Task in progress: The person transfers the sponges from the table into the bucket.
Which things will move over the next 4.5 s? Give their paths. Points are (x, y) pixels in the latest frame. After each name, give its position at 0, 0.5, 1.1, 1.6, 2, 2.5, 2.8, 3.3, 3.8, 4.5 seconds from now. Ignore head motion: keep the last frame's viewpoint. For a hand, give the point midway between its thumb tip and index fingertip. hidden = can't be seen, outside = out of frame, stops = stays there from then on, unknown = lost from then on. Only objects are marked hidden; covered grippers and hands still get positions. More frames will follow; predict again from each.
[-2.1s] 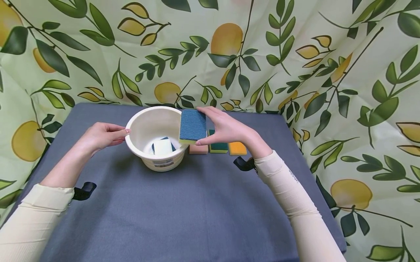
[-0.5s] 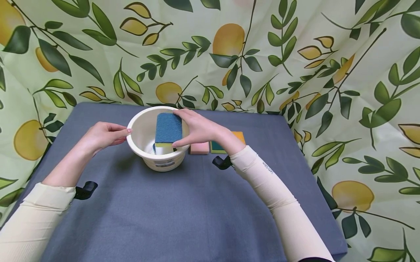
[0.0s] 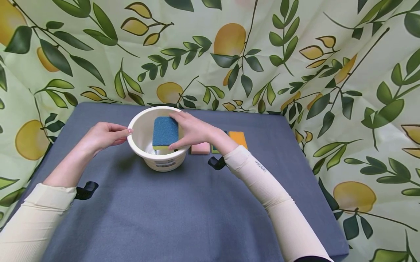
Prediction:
blue and yellow sponge: (165, 132) (164, 135) (163, 137) (176, 139) stops
right hand: (169, 130) (167, 133) (164, 133) (172, 126) (185, 122) (194, 121) (201, 122) (222, 131) (236, 138) (242, 144)

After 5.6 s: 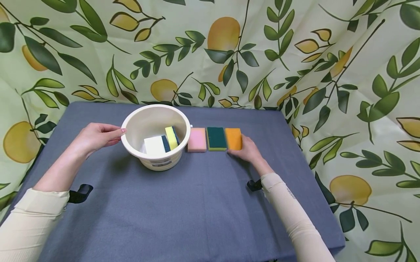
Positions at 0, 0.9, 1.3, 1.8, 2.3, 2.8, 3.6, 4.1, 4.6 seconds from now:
orange sponge: (234, 139) (234, 139) (235, 138) (236, 134) (236, 132) (233, 129) (225, 123) (215, 119) (200, 118)
right hand: (237, 142) (238, 142) (241, 141) (241, 137) (241, 135) (239, 132) (230, 126) (221, 121) (206, 120)

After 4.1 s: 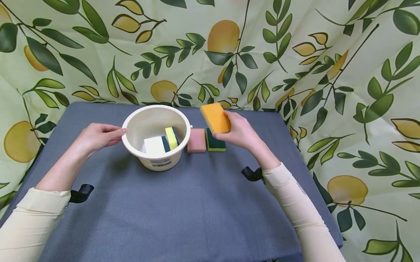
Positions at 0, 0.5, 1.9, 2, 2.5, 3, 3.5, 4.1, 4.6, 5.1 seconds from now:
orange sponge: (215, 119) (201, 117) (160, 126) (159, 127) (154, 132) (152, 134) (150, 140) stops
right hand: (220, 122) (206, 121) (165, 131) (164, 131) (159, 135) (156, 137) (155, 142) (159, 131) (179, 121) (199, 119)

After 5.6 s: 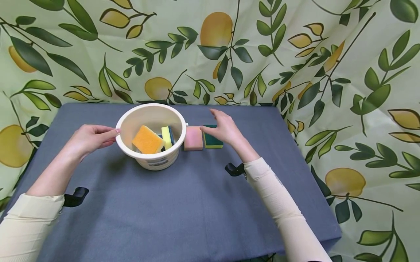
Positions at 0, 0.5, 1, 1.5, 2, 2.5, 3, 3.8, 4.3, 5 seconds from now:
green and yellow sponge: (213, 138) (213, 138) (213, 138) (213, 138) (213, 138) (210, 133) (210, 133) (211, 133) (212, 130) (212, 126)
right hand: (207, 118) (215, 121) (219, 128) (220, 133) (217, 135) (215, 136) (215, 136) (216, 135) (217, 133) (218, 126)

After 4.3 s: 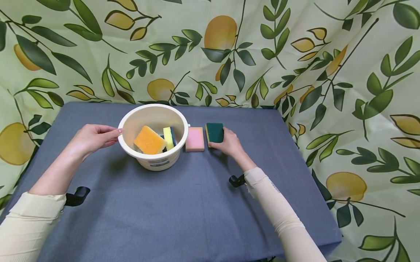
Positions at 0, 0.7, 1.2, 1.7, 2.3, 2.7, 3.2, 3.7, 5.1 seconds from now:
green and yellow sponge: (215, 133) (215, 129) (215, 121) (209, 117) (190, 114) (178, 115) (161, 122) (152, 128) (149, 138)
right hand: (218, 135) (220, 128) (220, 121) (214, 116) (195, 114) (182, 115) (166, 122) (156, 129) (155, 131)

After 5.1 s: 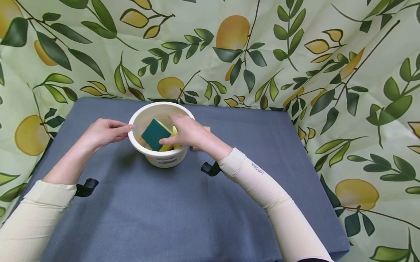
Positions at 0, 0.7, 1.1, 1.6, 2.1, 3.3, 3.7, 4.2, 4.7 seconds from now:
right hand: (164, 129) (177, 118) (192, 113) (208, 113) (217, 118) (208, 136) (203, 138) stops

